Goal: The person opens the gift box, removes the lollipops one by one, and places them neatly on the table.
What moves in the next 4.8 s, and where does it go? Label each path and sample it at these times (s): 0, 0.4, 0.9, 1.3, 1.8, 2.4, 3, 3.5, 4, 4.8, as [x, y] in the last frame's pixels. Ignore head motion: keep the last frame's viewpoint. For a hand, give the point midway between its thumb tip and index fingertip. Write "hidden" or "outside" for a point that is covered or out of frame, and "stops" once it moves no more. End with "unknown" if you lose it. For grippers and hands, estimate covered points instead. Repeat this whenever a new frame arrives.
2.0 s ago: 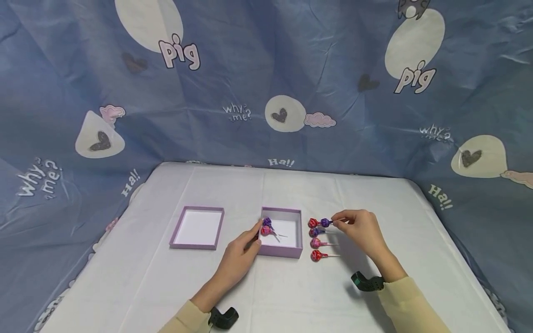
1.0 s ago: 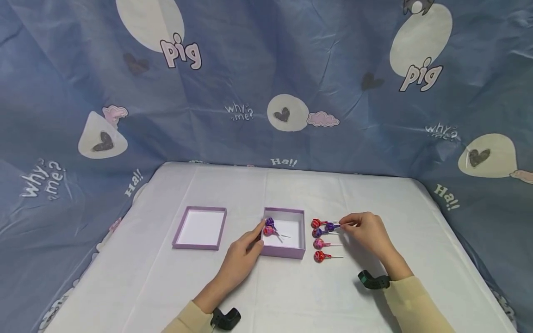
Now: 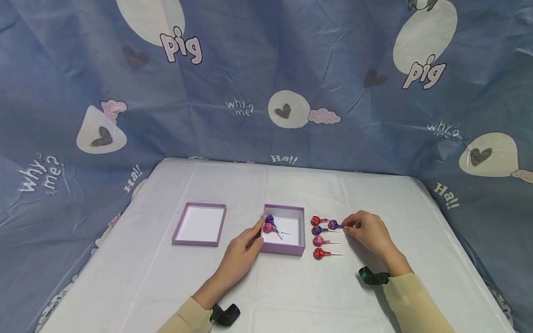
right hand: [339, 227] [342, 224] [338, 214] [322, 212] [302, 211] [278, 221] [275, 228] [275, 231] [273, 228] [277, 232]

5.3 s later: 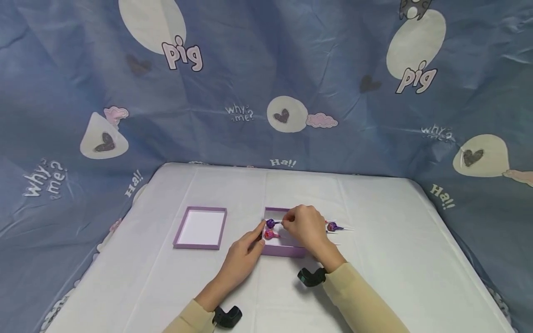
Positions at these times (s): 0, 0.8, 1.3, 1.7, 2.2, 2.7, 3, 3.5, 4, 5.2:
purple lollipop: [272, 223] [276, 212] [280, 212] [285, 209] [297, 209] [310, 214] [318, 220] [327, 226] [332, 234] [335, 235]
right hand: [278, 222] [283, 210] [288, 209] [294, 207] [306, 206] [319, 211] [326, 216] [336, 224] [342, 231] [345, 237]

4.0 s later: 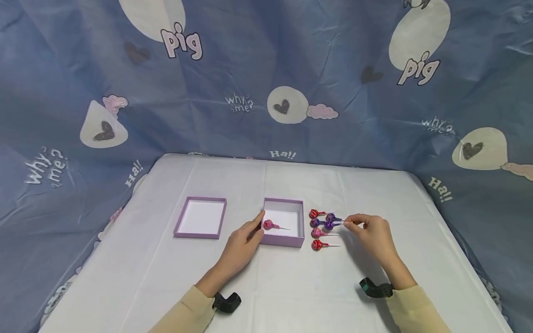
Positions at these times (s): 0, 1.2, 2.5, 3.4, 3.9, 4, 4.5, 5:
right hand: [339, 223] [343, 228] [342, 230] [342, 231] [347, 228] [347, 226] [341, 217] [321, 205]

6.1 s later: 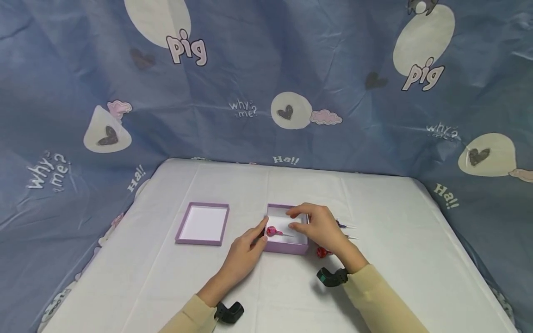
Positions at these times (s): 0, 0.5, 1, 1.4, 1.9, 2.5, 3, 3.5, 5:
pink lollipop: [273, 231] [273, 231] [273, 231] [272, 231] [273, 229] [275, 224] [278, 220] [284, 217] [322, 221]
right hand: [283, 220] [271, 224] [268, 230] [270, 232] [272, 228] [273, 223] [277, 219] [283, 216] [324, 223]

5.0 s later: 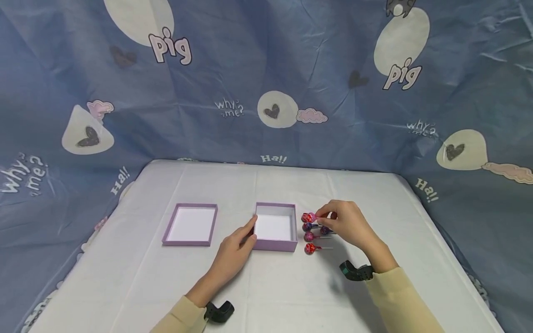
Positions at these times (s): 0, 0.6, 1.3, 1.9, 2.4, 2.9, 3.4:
pink lollipop: [309, 217] [328, 230] [331, 239] stops
right hand: [311, 220] [327, 230] [331, 240] stops

